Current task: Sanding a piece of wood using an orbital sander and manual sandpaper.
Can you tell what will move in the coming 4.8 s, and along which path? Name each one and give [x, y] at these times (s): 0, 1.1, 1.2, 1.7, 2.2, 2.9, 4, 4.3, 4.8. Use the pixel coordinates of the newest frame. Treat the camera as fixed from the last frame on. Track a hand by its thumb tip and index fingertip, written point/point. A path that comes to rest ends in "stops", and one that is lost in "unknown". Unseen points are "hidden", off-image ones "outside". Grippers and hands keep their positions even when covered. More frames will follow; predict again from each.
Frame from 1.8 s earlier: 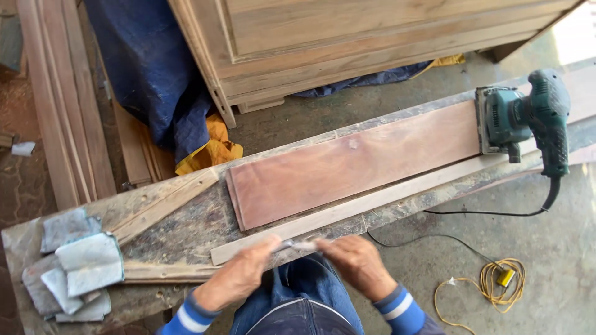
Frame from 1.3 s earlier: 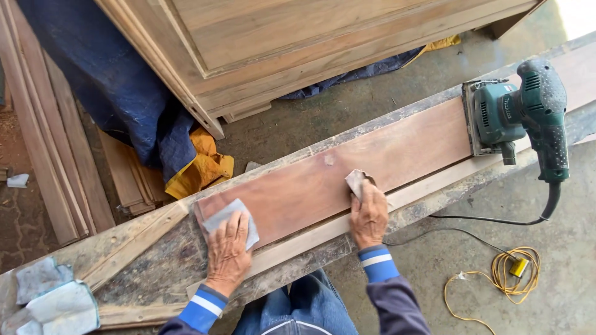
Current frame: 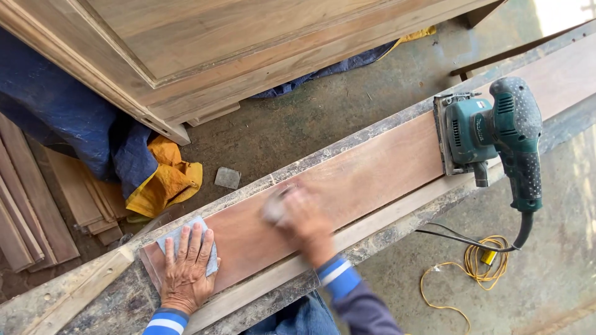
blue-grey sandpaper square: [188, 247] [192, 248] [195, 246] [168, 313] [166, 311] stops
folded brownish sandpaper: [279, 205] [391, 179] [420, 164] [317, 197] [260, 201] [183, 248] [264, 191] [198, 238] [241, 212]
left hand: [218, 261]/[209, 230] [222, 259]/[212, 229] [225, 256]/[216, 227] [195, 325]/[185, 296] [190, 328]/[181, 296] [187, 326]/[180, 293] stops
right hand: [281, 219]/[284, 201] [385, 193]/[392, 181] [400, 176]/[409, 166] [313, 211]/[323, 196] [249, 218]/[252, 201] [186, 257]/[190, 240] [259, 202]/[266, 189] [208, 247]/[207, 229] [238, 220]/[244, 208]

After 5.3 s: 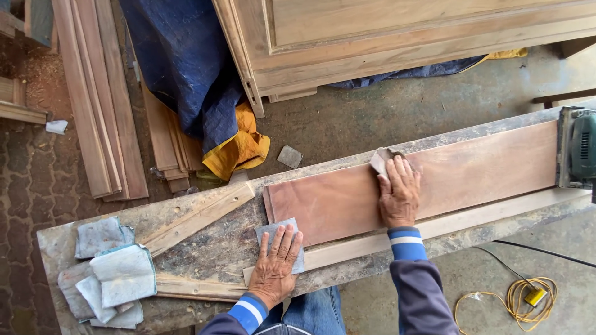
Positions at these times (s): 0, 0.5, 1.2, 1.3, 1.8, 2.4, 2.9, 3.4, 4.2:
blue-grey sandpaper square: [279, 245] [281, 247] [279, 250] [279, 250] [274, 244] [287, 246] [279, 249] [285, 259] [279, 267]
folded brownish sandpaper: [386, 163] [385, 169] [296, 196] [292, 210] [306, 212] [320, 204] [305, 203] [315, 201] [321, 224]
left hand: [295, 265]/[299, 233] [296, 267]/[298, 233] [294, 270]/[298, 236] [293, 272]/[298, 237] [297, 259]/[294, 233] [300, 255]/[272, 239] [295, 263]/[265, 246] [296, 264]/[267, 245] [292, 275]/[265, 256]
right hand: [381, 175]/[388, 160] [375, 184]/[383, 168] [298, 207]/[304, 189] [289, 226]/[291, 205] [309, 228]/[307, 207] [334, 213]/[319, 196] [321, 214]/[305, 197] [328, 208]/[313, 194] [330, 236]/[320, 217]

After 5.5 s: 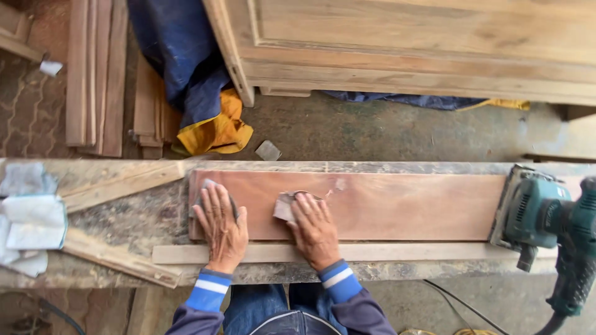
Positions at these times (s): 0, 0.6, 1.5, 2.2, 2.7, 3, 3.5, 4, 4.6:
blue-grey sandpaper square: [218, 200] [236, 186] [420, 193] [188, 193] [179, 195] stops
folded brownish sandpaper: [292, 207] [452, 208] [469, 216] [332, 181] [279, 180] [212, 173] [208, 172] [272, 181] [260, 201]
left hand: [244, 209]/[220, 187] [271, 203]/[259, 174] [425, 215]/[446, 189] [219, 200]/[195, 178] [213, 202]/[189, 179] [214, 205]/[189, 178] [212, 202]/[188, 178] stops
right hand: [291, 222]/[295, 202] [441, 218]/[456, 209] [454, 223]/[473, 218] [329, 198]/[339, 180] [276, 194]/[277, 174] [210, 191]/[210, 168] [214, 188]/[209, 165] [283, 196]/[281, 175] [261, 217]/[267, 194]

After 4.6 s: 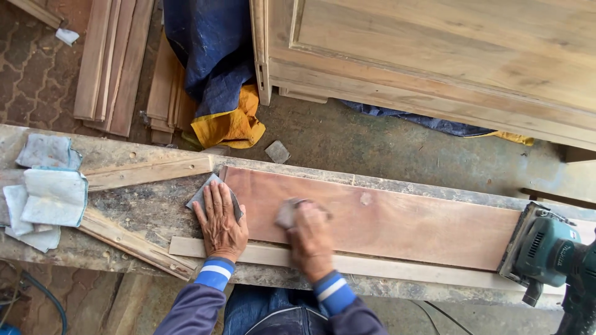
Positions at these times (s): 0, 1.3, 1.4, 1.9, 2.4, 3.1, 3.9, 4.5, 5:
blue-grey sandpaper square: [213, 198] [247, 196] [310, 194] [364, 195] [410, 203] [331, 199] [330, 195] [375, 227] [377, 224]
folded brownish sandpaper: [293, 214] [450, 239] [447, 237] [466, 241] [468, 237] [418, 197] [464, 208] [338, 196] [338, 196]
left hand: [244, 208]/[223, 184] [281, 201]/[258, 178] [343, 211]/[331, 185] [385, 212]/[392, 188] [417, 225]/[435, 204] [351, 216]/[349, 188] [350, 215]/[348, 185] [385, 253]/[395, 221] [381, 240]/[400, 219]
right hand: [292, 230]/[301, 208] [446, 251]/[461, 243] [444, 250]/[458, 240] [470, 252]/[483, 242] [472, 248]/[490, 238] [426, 210]/[438, 199] [470, 219]/[481, 209] [416, 255]/[419, 239] [555, 264]/[553, 267]

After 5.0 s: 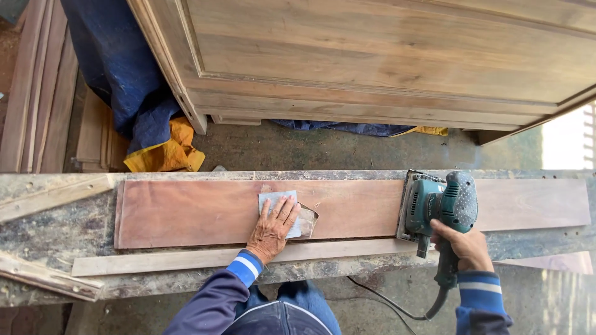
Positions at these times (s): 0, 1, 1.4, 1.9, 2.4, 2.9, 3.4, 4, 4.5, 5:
teal orbital sander: [440, 208] [354, 179] [325, 176] [415, 191] [372, 182] [298, 172] [351, 172] [320, 171] [409, 187] [421, 210]
blue-grey sandpaper square: [278, 213] [229, 200] [229, 200] [228, 201] [226, 201] [216, 201] [218, 200] [218, 199] stops
left hand: [285, 228]/[297, 206] [249, 212]/[246, 187] [247, 211]/[246, 186] [249, 212]/[245, 186] [247, 213]/[241, 187] [245, 210]/[228, 186] [242, 209]/[230, 185] [245, 210]/[232, 185] stops
right hand: [434, 223]/[438, 228] [378, 200]/[377, 171] [348, 196]/[352, 169] [433, 216]/[438, 203] [395, 204]/[395, 181] [323, 189]/[322, 162] [371, 193]/[372, 177] [340, 193]/[342, 167] [423, 215]/[431, 214] [441, 234]/[446, 211]

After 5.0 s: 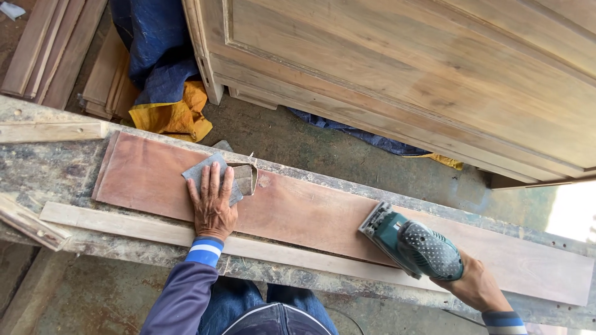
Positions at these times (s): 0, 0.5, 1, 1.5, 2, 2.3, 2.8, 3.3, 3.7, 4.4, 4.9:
teal orbital sander: [413, 244] [337, 232] [191, 202] [70, 165] [161, 196] [255, 218] [297, 237] [167, 227] [47, 197] [185, 245] [129, 229]
blue-grey sandpaper square: [210, 181] [183, 168] [191, 147] [52, 101] [173, 156] [275, 196] [325, 224] [173, 199] [41, 151] [182, 229] [140, 200]
folded brownish sandpaper: [242, 179] [212, 164] [247, 154] [113, 94] [229, 151] [327, 194] [372, 221] [232, 188] [113, 137] [241, 219] [201, 188]
left hand: [235, 196]/[229, 169] [207, 183]/[196, 159] [211, 173]/[191, 136] [74, 122]/[43, 84] [187, 177]/[174, 139] [285, 206]/[285, 177] [332, 241]/[334, 209] [184, 216]/[175, 183] [62, 175]/[27, 136] [191, 240]/[185, 210] [149, 218]/[141, 185]
right hand: [429, 275]/[439, 252] [353, 260]/[363, 232] [226, 227]/[235, 198] [105, 182]/[114, 155] [193, 227]/[207, 201] [293, 252]/[308, 232] [332, 267]/[347, 258] [212, 249]/[226, 230] [88, 223]/[99, 188] [231, 272]/[249, 260] [163, 260]/[185, 239]

